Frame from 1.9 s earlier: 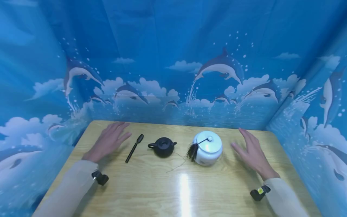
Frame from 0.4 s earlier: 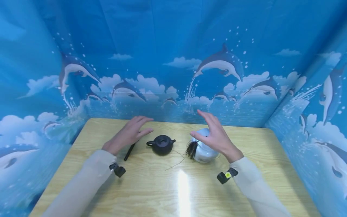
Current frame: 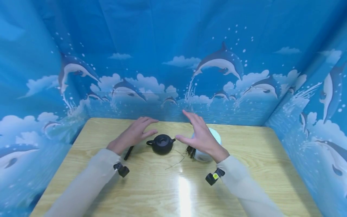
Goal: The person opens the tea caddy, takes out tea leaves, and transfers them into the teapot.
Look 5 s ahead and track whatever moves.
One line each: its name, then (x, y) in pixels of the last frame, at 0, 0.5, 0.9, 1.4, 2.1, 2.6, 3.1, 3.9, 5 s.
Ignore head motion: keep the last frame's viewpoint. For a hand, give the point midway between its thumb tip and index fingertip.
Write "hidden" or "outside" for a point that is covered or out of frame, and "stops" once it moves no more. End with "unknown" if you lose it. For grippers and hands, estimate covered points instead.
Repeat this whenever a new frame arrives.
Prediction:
small black teapot lid: (162, 140) (162, 140) (162, 140) (162, 140) (163, 140) (162, 139) (155, 147) (148, 157) (145, 155)
left hand: (157, 127) (161, 132) (162, 135) (162, 139) (162, 140) (160, 139) (153, 148) (147, 157) (157, 139)
right hand: (179, 123) (168, 132) (166, 138) (165, 142) (165, 143) (166, 142) (165, 142) (165, 142) (171, 129)

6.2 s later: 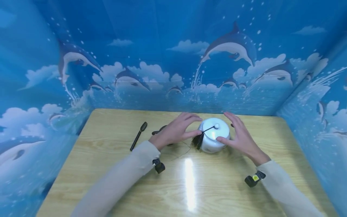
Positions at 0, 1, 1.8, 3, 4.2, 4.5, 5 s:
left hand: (202, 126) (216, 128) (219, 126) stops

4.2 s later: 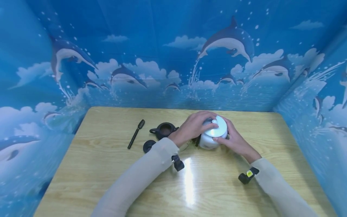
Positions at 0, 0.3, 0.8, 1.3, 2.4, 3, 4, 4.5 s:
white tea caddy lid with tassel: (214, 126) (214, 126) (214, 126) (214, 126) (214, 125) (217, 124) (206, 157) (204, 166)
left hand: (217, 123) (217, 123) (217, 123) (216, 123) (216, 123) (219, 123) (208, 156) (206, 167)

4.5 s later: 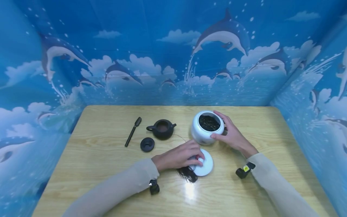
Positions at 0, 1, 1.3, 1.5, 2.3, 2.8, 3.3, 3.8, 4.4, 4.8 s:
dark tea scoop: (133, 131) (133, 131) (133, 131) (133, 131) (133, 131) (129, 126) (128, 127) (127, 116) (139, 104) (156, 102)
left hand: (203, 163) (181, 142) (159, 130) (146, 126) (133, 132) (128, 129) (123, 130) (120, 114) (131, 101) (148, 99)

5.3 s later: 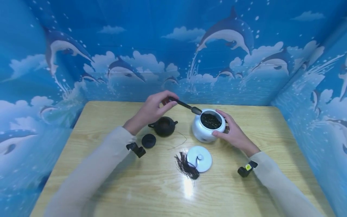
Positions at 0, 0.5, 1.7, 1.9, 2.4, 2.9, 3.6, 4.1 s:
dark tea scoop: (185, 105) (197, 113) (199, 116) (199, 114) (197, 110) (193, 107) (169, 103) (154, 109)
left hand: (177, 101) (195, 112) (199, 115) (195, 112) (189, 107) (182, 104) (158, 101) (144, 105)

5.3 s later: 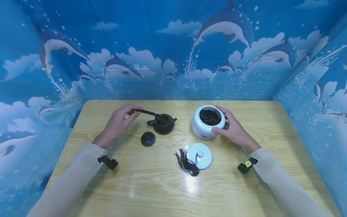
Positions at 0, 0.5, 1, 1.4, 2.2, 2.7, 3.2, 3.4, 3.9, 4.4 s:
dark tea scoop: (150, 113) (151, 111) (163, 109) (187, 104) (201, 109) (202, 113) (201, 117) (200, 116) (198, 110) (197, 108)
left hand: (141, 111) (142, 108) (153, 105) (174, 100) (199, 108) (200, 114) (202, 119) (201, 118) (196, 109) (189, 104)

